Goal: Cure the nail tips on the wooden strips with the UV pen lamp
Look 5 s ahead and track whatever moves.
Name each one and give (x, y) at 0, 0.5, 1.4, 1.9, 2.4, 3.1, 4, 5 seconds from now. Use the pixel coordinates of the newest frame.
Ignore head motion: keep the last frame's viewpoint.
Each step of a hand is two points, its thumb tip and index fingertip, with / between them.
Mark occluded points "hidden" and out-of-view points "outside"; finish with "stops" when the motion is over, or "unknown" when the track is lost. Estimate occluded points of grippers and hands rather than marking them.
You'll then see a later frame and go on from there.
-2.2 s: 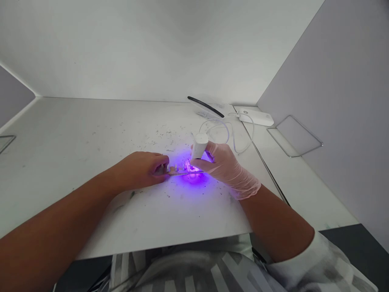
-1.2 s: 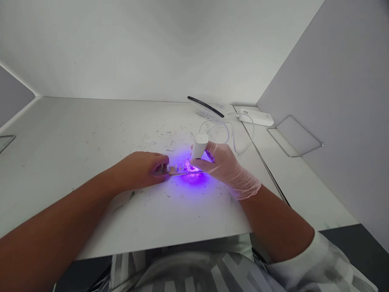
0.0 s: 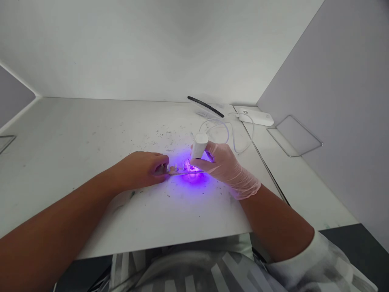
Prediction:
left hand: (167, 175)/(160, 172) (167, 175)/(160, 172) (166, 175)/(159, 172) (167, 175)/(160, 172) (168, 174)/(161, 172) (162, 174)/(154, 173) stops

